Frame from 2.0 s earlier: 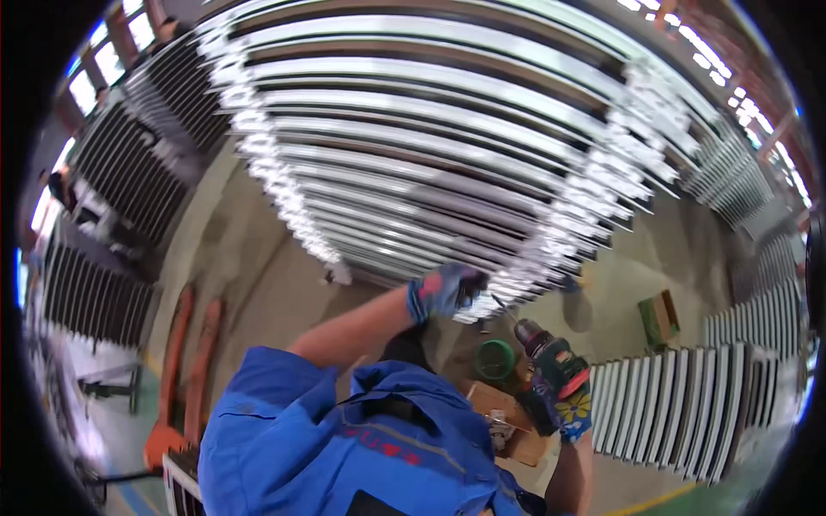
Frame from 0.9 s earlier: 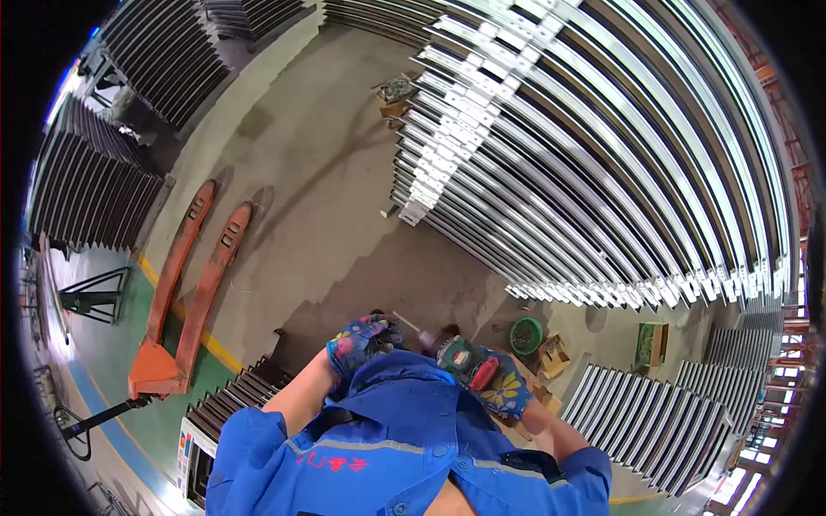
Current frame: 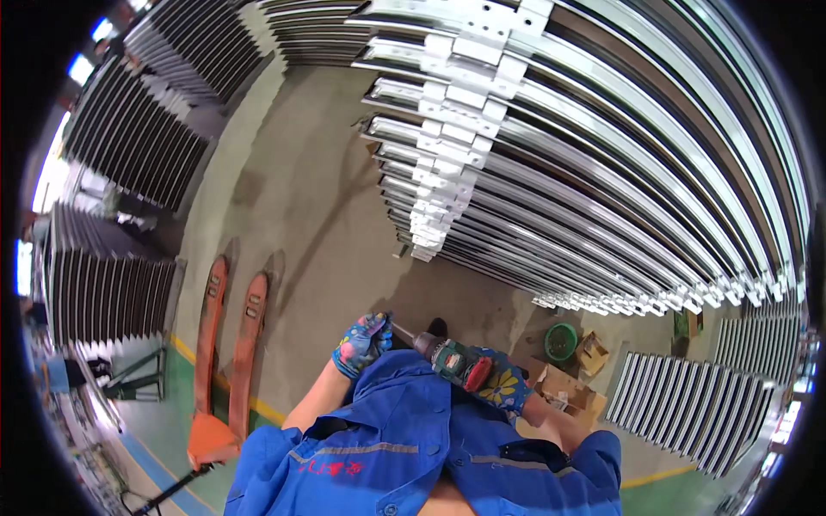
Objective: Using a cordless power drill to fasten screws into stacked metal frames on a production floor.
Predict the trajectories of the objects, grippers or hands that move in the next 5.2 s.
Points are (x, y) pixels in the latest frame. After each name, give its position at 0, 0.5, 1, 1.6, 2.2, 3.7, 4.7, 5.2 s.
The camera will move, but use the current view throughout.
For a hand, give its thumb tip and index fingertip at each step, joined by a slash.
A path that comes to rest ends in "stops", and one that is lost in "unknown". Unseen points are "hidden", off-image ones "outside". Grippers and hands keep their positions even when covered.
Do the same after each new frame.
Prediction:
green and red cordless drill: (454, 361) (398, 341) (390, 350) (425, 348) (469, 343) (608, 88) (537, 349) (438, 336)
left hand: (380, 315)/(384, 318) (350, 268)/(347, 277) (337, 264)/(332, 271) (384, 213)/(385, 230) (425, 144)/(431, 168) outside outside/(407, 10) (450, 140)/(451, 162)
right hand: (475, 366)/(456, 358) (390, 361)/(393, 340) (388, 362)/(394, 343) (406, 350)/(412, 333) (424, 323)/(448, 307) (508, 124)/(560, 80) (478, 313)/(500, 294) (400, 337)/(422, 319)

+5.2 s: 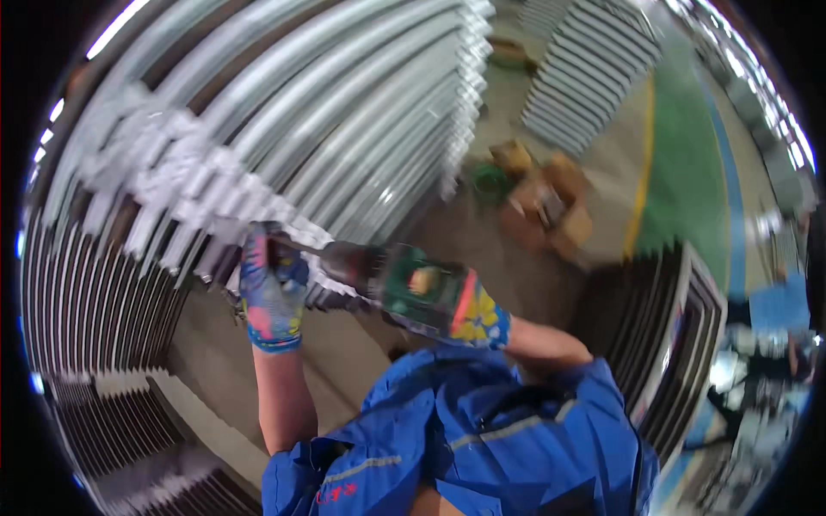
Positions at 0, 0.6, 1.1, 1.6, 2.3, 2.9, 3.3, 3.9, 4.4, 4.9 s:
green and red cordless drill: (413, 286) (528, 301) (558, 293) (574, 230) (554, 221) (528, 240) (521, 243) (521, 247) (521, 241) (521, 233)
left hand: (259, 231)/(276, 236) (418, 304)/(425, 311) (471, 255)/(474, 262) (474, 204)/(477, 209) (496, 197)/(498, 200) (502, 181)/(500, 183) (490, 206)/(489, 206) (489, 208)/(489, 207) (479, 196)/(480, 197) (493, 187)/(495, 191)
right hand: (407, 320)/(393, 296) (529, 317)/(526, 300) (566, 295)/(556, 288) (586, 231)/(577, 225) (548, 217)/(545, 220) (519, 236)/(520, 240) (515, 239)/(513, 244) (514, 245)/(514, 247) (514, 240)/(513, 242) (516, 231)/(513, 233)

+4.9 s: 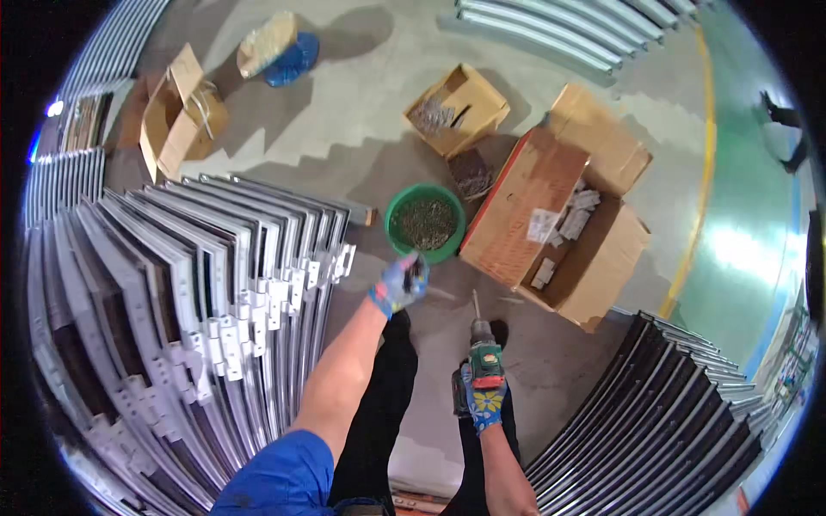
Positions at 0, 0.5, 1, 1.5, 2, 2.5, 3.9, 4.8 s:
green and red cordless drill: (485, 361) (538, 466) outside outside outside outside hidden hidden
left hand: (413, 253)/(419, 264) (396, 469)/(404, 479) outside outside outside outside unknown
right hand: (471, 369)/(470, 360) (535, 482)/(523, 464) outside outside outside outside unknown

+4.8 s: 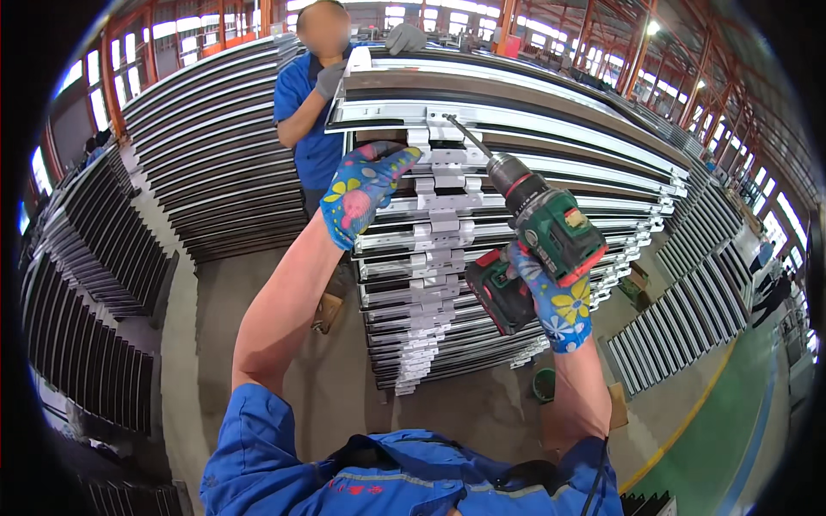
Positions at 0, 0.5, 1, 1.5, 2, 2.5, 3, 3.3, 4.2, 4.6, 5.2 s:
green and red cordless drill: (549, 228) (535, 215) (526, 213) (521, 195) (538, 149) (535, 153) (537, 163) (535, 171) (500, 206) (539, 325) (464, 413)
left hand: (413, 155)/(411, 156) (411, 155)/(410, 156) (413, 156)/(411, 160) (414, 157)/(411, 163) (416, 155)/(414, 159) (419, 155)/(417, 158) (417, 156)/(417, 159) (418, 157)/(417, 159) (416, 158)/(417, 162) (384, 244)/(387, 243) (401, 406)/(408, 411)
right hand: (517, 252)/(519, 235) (500, 244)/(511, 225) (496, 239)/(503, 219) (497, 234)/(502, 209) (525, 194)/(525, 158) (527, 204)/(523, 167) (522, 221)/(527, 186) (526, 223)/(525, 195) (521, 242)/(525, 193) (516, 326)/(517, 314) (459, 434)/(462, 414)

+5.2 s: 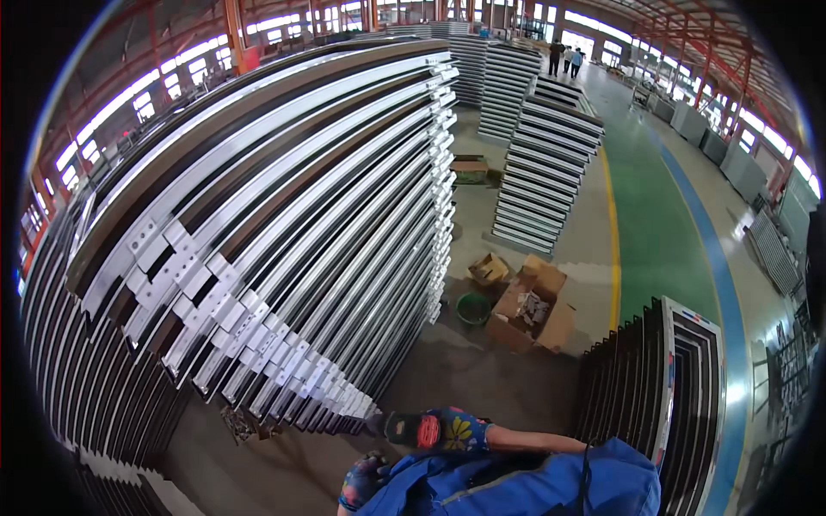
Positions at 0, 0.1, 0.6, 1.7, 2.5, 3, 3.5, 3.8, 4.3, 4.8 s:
green and red cordless drill: (409, 430) (413, 432) (422, 440) (428, 450) (418, 445) (424, 443) (430, 416) (430, 367) (300, 258) (265, 255)
left hand: (368, 458)/(377, 456) (367, 452)/(376, 451) (355, 438)/(372, 448) (382, 451)/(385, 456) (344, 470)/(353, 471) (344, 473)/(356, 475) (322, 450)/(337, 455) (269, 410)/(292, 410) (139, 304)/(156, 305) (137, 287)/(155, 297)
right hand: (423, 448)/(410, 431) (427, 450)/(414, 431) (437, 457)/(428, 435) (438, 460)/(427, 445) (418, 455)/(407, 446) (418, 453)/(409, 446) (414, 443)/(407, 437) (417, 399)/(411, 390) (294, 302)/(285, 290) (265, 303)/(257, 279)

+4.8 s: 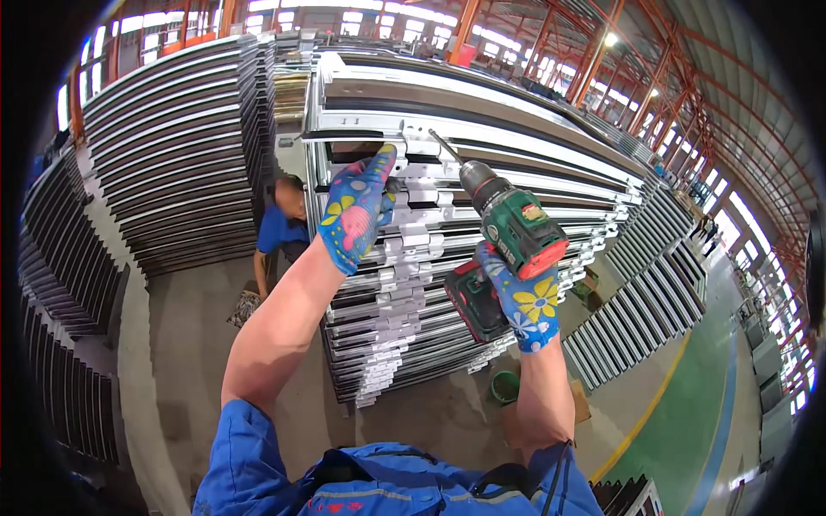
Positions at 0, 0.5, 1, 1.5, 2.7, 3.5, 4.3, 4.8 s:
green and red cordless drill: (514, 226) (524, 198) (529, 204) (521, 228) (470, 436) (473, 428) (500, 416) (520, 348)
left hand: (389, 152)/(387, 171) (397, 164)/(403, 171) (399, 168)/(404, 173) (383, 179)/(393, 183) (363, 376)/(368, 378) (375, 370)/(382, 375) (416, 356)/(421, 368) (366, 239)/(370, 239)
right hand: (485, 251)/(492, 233) (496, 236)/(501, 213) (506, 233)/(510, 214) (493, 268)/(503, 243) (459, 447)/(455, 437) (465, 442)/(459, 427) (489, 425)/(485, 412) (483, 362)/(488, 341)

